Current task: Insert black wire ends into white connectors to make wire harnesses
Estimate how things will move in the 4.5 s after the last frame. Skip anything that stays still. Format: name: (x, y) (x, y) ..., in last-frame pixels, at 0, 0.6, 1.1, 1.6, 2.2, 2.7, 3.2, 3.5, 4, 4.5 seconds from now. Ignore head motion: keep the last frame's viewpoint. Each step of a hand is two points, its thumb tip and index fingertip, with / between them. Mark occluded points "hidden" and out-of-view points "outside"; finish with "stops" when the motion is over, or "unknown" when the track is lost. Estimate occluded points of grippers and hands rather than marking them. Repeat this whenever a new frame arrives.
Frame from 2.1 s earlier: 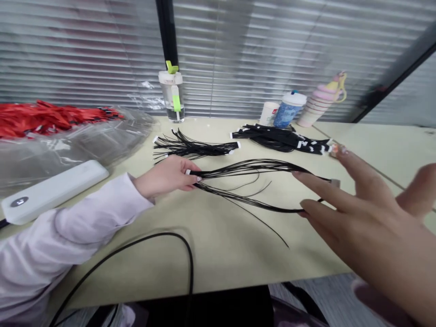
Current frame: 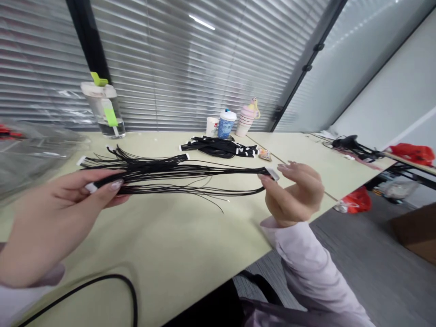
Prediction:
black wire harness with white connectors: (187, 177) (198, 170) (172, 219) (171, 213) (171, 203) (174, 201) (174, 196) (174, 201) (171, 208) (175, 216)
left hand: (122, 191)/(126, 174) (150, 190)/(143, 205) (137, 187)/(147, 202) (132, 189)/(138, 206) (126, 184)/(139, 201) (131, 185)/(142, 202) (132, 183)/(141, 200) (133, 182)/(140, 200) (140, 187)/(145, 209) (148, 189)/(149, 213)
right hand: (265, 177)/(261, 180) (233, 114)/(231, 125) (147, 182)/(156, 189) (175, 188)/(168, 174) (166, 222)/(181, 228) (161, 219)/(172, 226) (176, 211)/(181, 220) unknown

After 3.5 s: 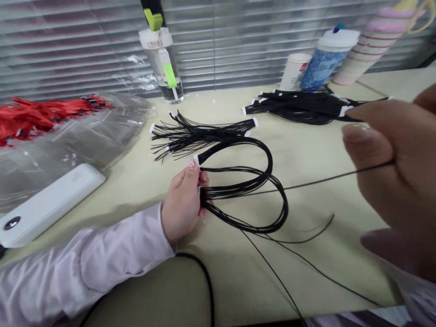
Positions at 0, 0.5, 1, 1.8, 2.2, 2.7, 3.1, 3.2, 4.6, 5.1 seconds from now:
black wire harness with white connectors: (244, 188) (251, 210) (252, 215) (251, 216) (251, 217) (252, 217) (250, 219) (250, 220) (248, 215) (127, 172)
left hand: (197, 159)/(205, 180) (205, 167)/(210, 192) (215, 171)/(215, 199) (216, 173)/(217, 200) (217, 174)/(217, 199) (216, 173)/(217, 199) (218, 174)/(218, 200) (219, 174)/(218, 200) (211, 169)/(214, 194) unknown

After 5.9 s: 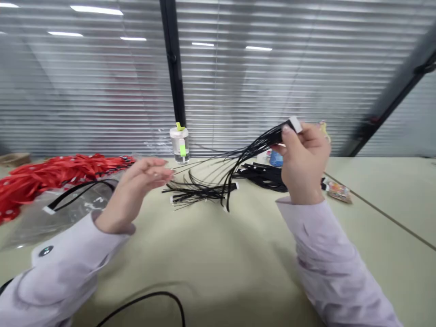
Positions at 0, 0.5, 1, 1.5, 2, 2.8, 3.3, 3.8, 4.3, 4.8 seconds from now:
black wire harness with white connectors: (245, 154) (240, 218) (218, 214) (254, 189) (248, 238) (226, 234) (226, 236) (227, 236) (225, 240) (224, 241)
left hand: (162, 172)/(165, 164) (245, 159)/(237, 172) (204, 167)/(202, 173) (222, 172)/(216, 176) (225, 179)/(225, 192) (204, 199)/(206, 214) (198, 202)/(202, 218) (199, 202)/(202, 217) (200, 204)/(203, 220) (202, 204)/(203, 221)
right hand: (280, 130)/(279, 129) (232, 170)/(232, 159) (249, 248)/(253, 254) (390, 133)/(382, 140) (229, 187)/(235, 178) (225, 200)/(232, 199) (209, 222)/(222, 230) unknown

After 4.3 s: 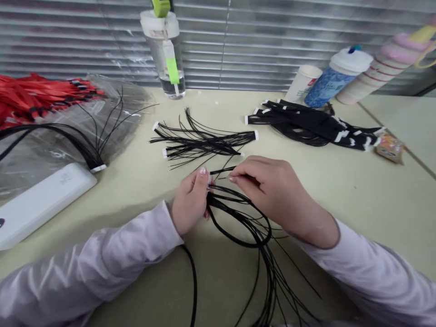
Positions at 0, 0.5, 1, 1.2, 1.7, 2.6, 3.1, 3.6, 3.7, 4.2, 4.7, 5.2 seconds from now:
black wire harness with white connectors: (245, 221) (244, 223) (244, 223) (244, 223) (244, 226) (244, 217) (244, 221) (245, 212) (243, 212) (244, 222) stops
left hand: (207, 169)/(212, 188) (210, 169)/(212, 190) (211, 170)/(213, 191) (213, 170)/(211, 191) (219, 173)/(213, 194) (207, 163)/(211, 185) (209, 165)/(212, 185) (210, 166)/(212, 186) (210, 168)/(212, 186) (212, 171)/(214, 192) (214, 173)/(214, 193) (216, 172)/(214, 194)
right hand: (237, 176)/(233, 182) (234, 177)/(231, 184) (233, 180)/(231, 186) (233, 182)/(231, 187) (232, 187)/(231, 190) (229, 196)/(239, 204) (229, 197)/(236, 205) unknown

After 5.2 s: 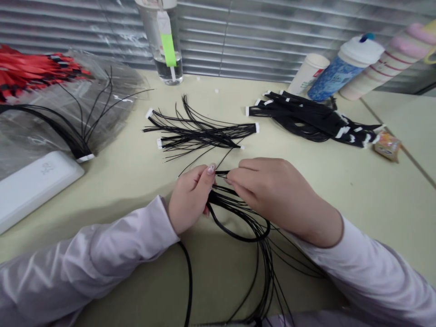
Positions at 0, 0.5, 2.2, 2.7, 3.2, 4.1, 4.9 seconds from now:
black wire harness with white connectors: (244, 219) (245, 220) (242, 200) (243, 208) (243, 209) (242, 214) (244, 225)
left hand: (215, 166)/(211, 188) (216, 167)/(210, 190) (204, 154)/(206, 175) (206, 156)/(208, 180) (207, 158)/(208, 180) (216, 162)/(209, 186) (221, 166)/(213, 189)
right hand: (236, 182)/(241, 191) (231, 178)/(233, 184) unknown

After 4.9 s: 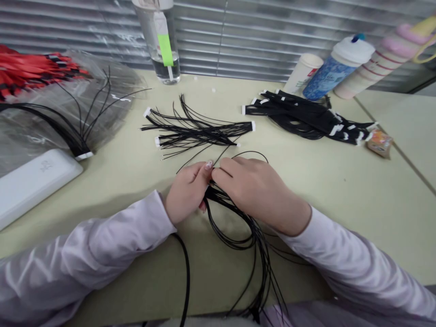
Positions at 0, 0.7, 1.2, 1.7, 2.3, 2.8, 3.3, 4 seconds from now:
black wire harness with white connectors: (238, 218) (234, 191) (233, 190) (237, 199) (237, 206) stops
left hand: (216, 162)/(209, 184) (194, 147)/(201, 168) (196, 149)/(200, 171) (205, 153)/(206, 173) (204, 158)/(206, 180) (206, 159)/(206, 180) (208, 161)/(208, 181) (210, 158)/(207, 180)

